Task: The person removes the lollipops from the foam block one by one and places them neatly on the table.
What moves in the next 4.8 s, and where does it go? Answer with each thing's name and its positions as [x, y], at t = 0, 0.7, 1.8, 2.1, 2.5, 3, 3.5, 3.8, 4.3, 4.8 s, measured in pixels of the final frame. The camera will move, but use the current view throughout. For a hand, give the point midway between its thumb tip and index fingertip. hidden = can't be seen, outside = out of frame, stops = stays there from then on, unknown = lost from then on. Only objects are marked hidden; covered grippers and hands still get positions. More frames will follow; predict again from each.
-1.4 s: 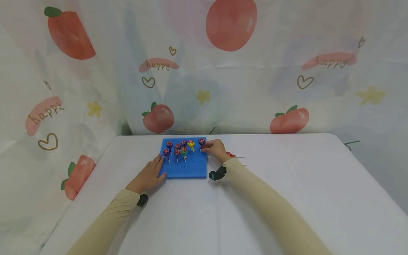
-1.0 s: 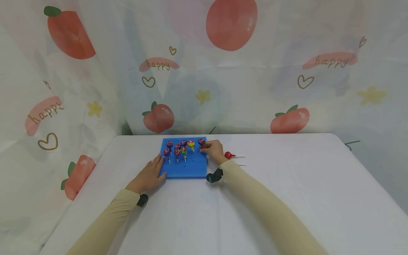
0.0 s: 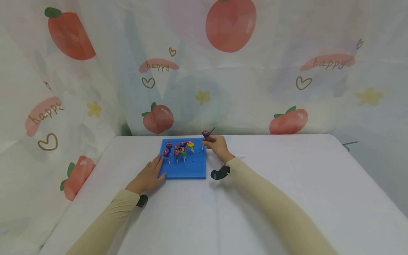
purple lollipop: [205, 136] [214, 136] [237, 155] [234, 165] [231, 171] stops
right hand: [210, 141] [221, 141] [247, 160] [246, 168] [243, 172] [243, 173] [247, 174] stops

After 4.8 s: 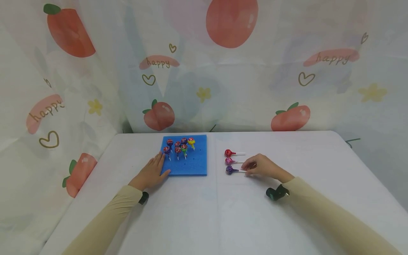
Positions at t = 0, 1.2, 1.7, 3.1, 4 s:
right hand: [251, 171] [203, 149] [191, 155] stops

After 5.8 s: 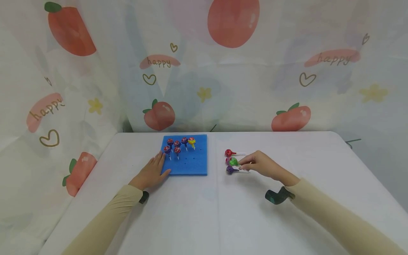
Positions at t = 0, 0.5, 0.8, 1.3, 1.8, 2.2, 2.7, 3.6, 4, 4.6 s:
green lollipop: [235, 163] [236, 175] [235, 178] stops
right hand: [246, 166] [248, 177] [246, 179] [245, 180] [246, 180] [248, 179] [232, 158] [188, 153] [185, 155] [183, 155]

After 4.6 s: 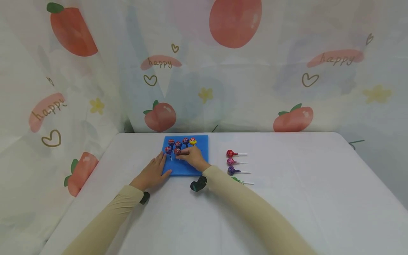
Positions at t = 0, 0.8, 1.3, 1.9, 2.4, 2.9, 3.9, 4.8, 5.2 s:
purple lollipop: [178, 152] [179, 150] [186, 151] [203, 167] [225, 174] [239, 187] [237, 194] stops
right hand: [184, 155] [185, 152] [191, 156] [211, 172] [235, 181] [249, 190] [250, 194] [252, 193] [253, 192]

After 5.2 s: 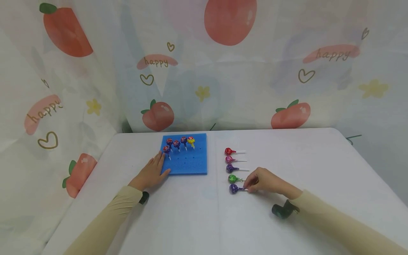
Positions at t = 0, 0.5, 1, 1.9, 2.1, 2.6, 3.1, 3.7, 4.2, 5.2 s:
purple lollipop: [166, 150] [166, 150] [166, 150] [166, 150] [166, 150] [166, 150] [167, 152] [166, 153] [162, 147] [197, 148]
right hand: [252, 189] [255, 187] [251, 171] [188, 150] [183, 152] [176, 153] [177, 154] [174, 153] [171, 150] [206, 154]

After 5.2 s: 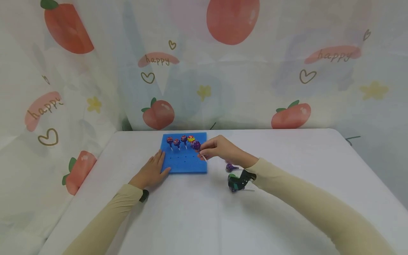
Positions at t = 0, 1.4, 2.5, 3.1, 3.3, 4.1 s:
purple lollipop: [198, 147] [264, 179] stops
right hand: [206, 154] [275, 180] [280, 182] [288, 180] [287, 175] [231, 142]

